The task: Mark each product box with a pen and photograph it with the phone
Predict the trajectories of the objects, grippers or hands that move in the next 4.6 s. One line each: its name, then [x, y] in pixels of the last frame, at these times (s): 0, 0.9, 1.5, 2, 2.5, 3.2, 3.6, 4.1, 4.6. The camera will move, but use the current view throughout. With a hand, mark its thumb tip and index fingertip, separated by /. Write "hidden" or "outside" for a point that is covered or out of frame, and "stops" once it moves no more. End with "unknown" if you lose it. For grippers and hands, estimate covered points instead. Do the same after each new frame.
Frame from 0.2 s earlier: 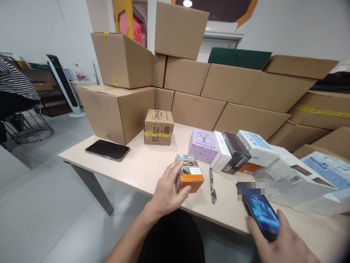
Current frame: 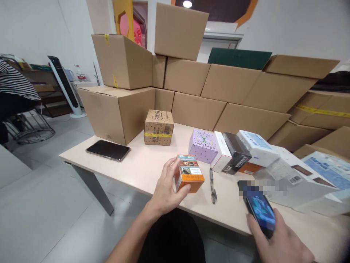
rugged black phone: [258, 209] [265, 215] stops
small orange product box: [189, 172] [208, 136] [215, 136] stops
small printed cardboard box with yellow tape: [159, 127] [159, 127] [163, 138] [173, 150] [179, 168] [177, 157] [179, 161] [178, 162] [180, 159]
pen: [212, 186] [212, 186] [212, 186] [212, 186] [212, 186] [212, 186] [212, 186] [212, 186] [230, 177]
left hand: [187, 185]/[181, 158] [171, 136]/[162, 121] [166, 145]/[162, 130] [149, 158]/[148, 147] [151, 187]/[145, 169] [152, 178]/[148, 163] [145, 180]/[153, 169] [144, 182]/[149, 173] [185, 174]/[188, 162]
right hand: [251, 213]/[273, 209] [205, 140]/[218, 132] [199, 174]/[201, 163] [198, 166]/[194, 152] [195, 195]/[203, 176] [201, 179]/[201, 168] [196, 183]/[198, 172] [209, 181]/[216, 170] [226, 176]/[228, 168]

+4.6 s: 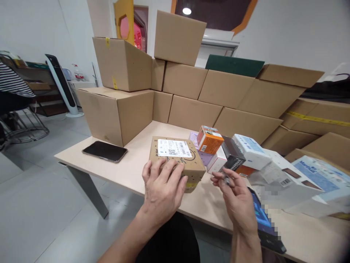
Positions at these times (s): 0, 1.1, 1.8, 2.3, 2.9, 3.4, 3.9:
rugged black phone: [263, 218] [263, 218] [263, 218] [263, 218] [250, 209] [249, 212] [201, 176]
small printed cardboard box with yellow tape: [177, 161] [173, 160] [174, 161] [175, 161] [176, 162] [175, 163] [167, 161]
pen: [224, 179] [202, 143] [209, 144] [207, 192] [197, 187] stops
left hand: [182, 177]/[185, 165] [179, 175]/[184, 165] [181, 174]/[183, 165] [181, 173]/[183, 164] [181, 174]/[183, 164] [178, 174]/[182, 164] [174, 175]/[177, 161]
right hand: [221, 179]/[223, 171] [189, 144]/[188, 151] [195, 142]/[193, 149] [213, 187]/[199, 176] [236, 207]/[262, 199] [243, 215]/[265, 212] [191, 189]/[220, 170]

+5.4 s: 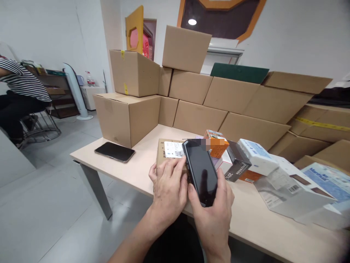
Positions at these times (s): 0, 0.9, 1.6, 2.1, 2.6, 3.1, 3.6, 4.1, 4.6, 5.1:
rugged black phone: [201, 172] [256, 210] [260, 215] [262, 219] [270, 224] stops
small orange product box: [217, 143] [217, 143] [217, 143] [217, 143] [221, 142] [207, 151] [184, 168] [193, 166] stops
small printed cardboard box with yellow tape: [172, 159] [175, 160] [163, 149] [170, 139] [171, 135] stops
left hand: [181, 174]/[186, 158] [177, 169]/[179, 158] [148, 152]/[144, 144] [161, 148]/[153, 134] [220, 150]/[219, 135] [199, 152]/[198, 143] [168, 168]/[168, 161] [176, 173]/[175, 162] [181, 177]/[178, 163] [180, 178]/[176, 166]
right hand: [192, 185]/[220, 167] [243, 214]/[276, 206] unknown

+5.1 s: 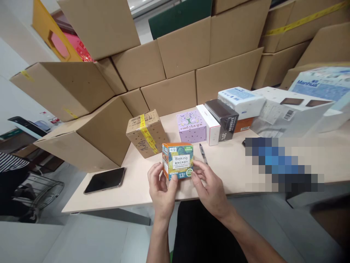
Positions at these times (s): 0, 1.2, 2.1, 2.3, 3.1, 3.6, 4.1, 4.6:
small orange product box: [178, 161] [179, 162] [184, 164] [185, 165] [180, 161] [184, 160] stops
pen: [203, 154] [203, 154] [208, 146] [214, 157] [227, 152] [227, 147] [196, 133] [193, 135]
left hand: [174, 176]/[164, 166] [174, 177]/[162, 163] [185, 178]/[176, 165] [182, 179]/[170, 162] [187, 173]/[171, 141] [184, 170]/[182, 161] [181, 167]/[184, 159] [181, 167]/[184, 159]
right hand: [193, 174]/[191, 161] [192, 171]/[187, 160] [210, 156]/[204, 153] [215, 153]/[206, 150] [223, 147]/[221, 151] [215, 145]/[217, 147] [181, 137]/[182, 141] [181, 139]/[183, 145]

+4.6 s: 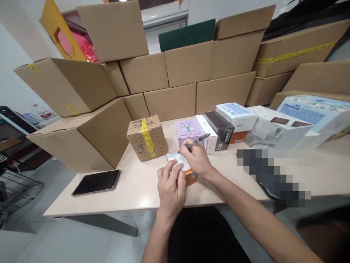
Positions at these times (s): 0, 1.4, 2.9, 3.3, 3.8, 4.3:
rugged black phone: [268, 175] [268, 175] [255, 176] [213, 170] [185, 172] [184, 173]
small orange product box: [182, 167] [182, 166] [183, 168] [182, 168] [175, 173] [175, 173]
pen: [195, 142] [209, 156] [202, 173] stops
left hand: [180, 172]/[183, 165] [180, 173]/[183, 165] [179, 176]/[179, 167] [178, 177]/[177, 165] [176, 176]/[171, 161] [175, 176]/[173, 161]
right hand: [181, 145]/[183, 151] [199, 152]/[193, 151] [252, 184]/[270, 170] [211, 182]/[228, 159] [186, 184]/[200, 163] [185, 185]/[200, 162]

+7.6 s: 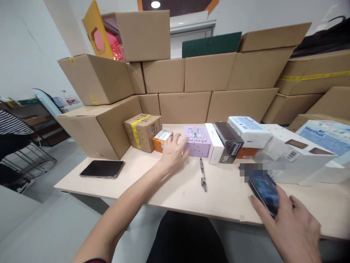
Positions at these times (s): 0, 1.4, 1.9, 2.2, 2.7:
purple tea box: [196, 140] [183, 165] [182, 162] [173, 165] [178, 168]
left hand: [187, 148]/[187, 138] [174, 173]/[169, 157] [169, 173]/[169, 159] [178, 180]/[171, 162] [182, 183]/[173, 164]

